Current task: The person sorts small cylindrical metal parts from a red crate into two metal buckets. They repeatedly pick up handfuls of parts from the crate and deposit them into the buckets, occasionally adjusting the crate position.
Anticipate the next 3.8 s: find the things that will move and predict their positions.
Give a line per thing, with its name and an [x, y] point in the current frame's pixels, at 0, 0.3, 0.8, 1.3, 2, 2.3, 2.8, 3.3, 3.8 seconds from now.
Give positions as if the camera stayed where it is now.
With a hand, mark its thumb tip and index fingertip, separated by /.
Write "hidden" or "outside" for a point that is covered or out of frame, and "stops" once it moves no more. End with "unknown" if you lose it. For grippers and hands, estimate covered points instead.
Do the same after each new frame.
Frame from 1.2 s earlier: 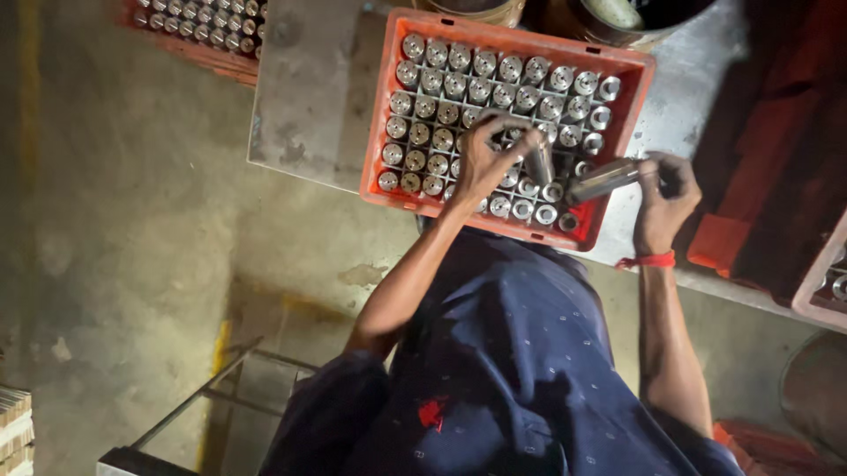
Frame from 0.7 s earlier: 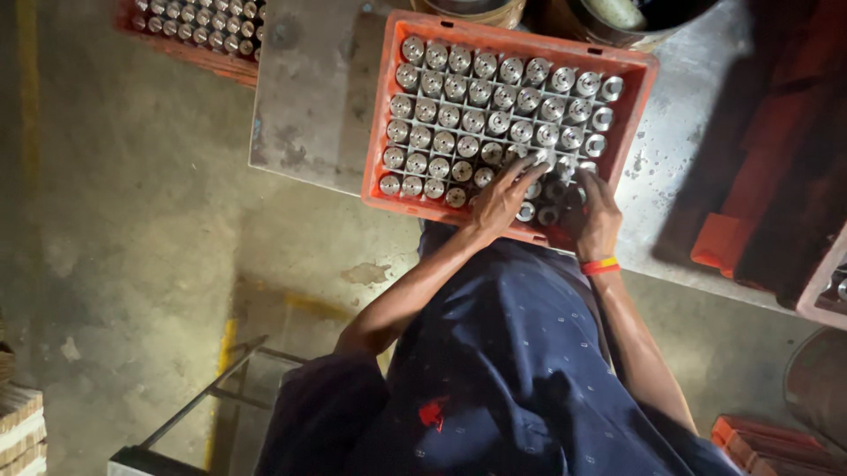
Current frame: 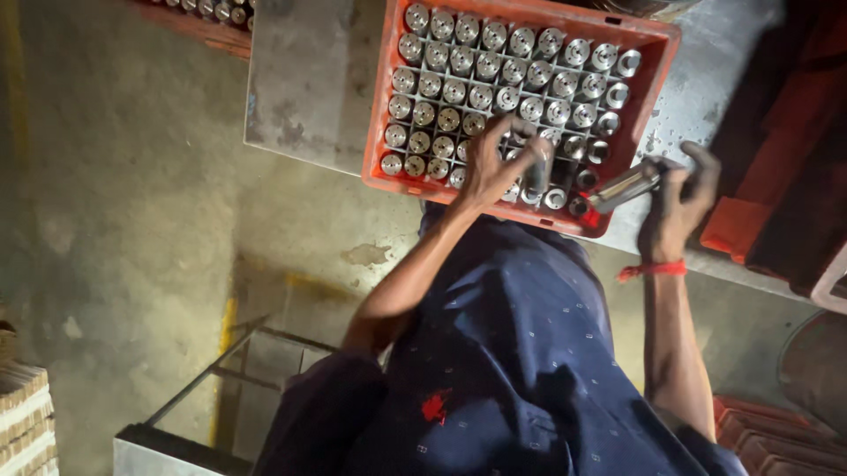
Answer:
steel cylindrical part: [623, 188] [576, 185] [564, 173] [564, 173] [564, 173] [564, 173] hidden hidden hidden
steel cylindrical part: [531, 196] [531, 196] [531, 196] [531, 196] [526, 184] [532, 178] hidden hidden hidden
steel cylindrical part: [555, 197] [555, 197] [555, 197] [553, 198] [583, 205] [611, 191] [552, 200] stops
left hand: [531, 151]/[521, 138] [536, 185]/[536, 156] [539, 171]/[541, 145] [530, 190]/[548, 169] [535, 190]/[534, 180] [543, 184]/[541, 165] [557, 186]/[573, 178] [591, 174]/[598, 160] [593, 181]/[599, 167]
right hand: [662, 172]/[647, 160] [571, 192]/[588, 171] [559, 202]/[565, 186] [557, 205]/[559, 186] [601, 204]/[602, 191] [601, 187]/[599, 188] [584, 219]/[582, 204] [610, 222]/[608, 194] [582, 231]/[588, 207]

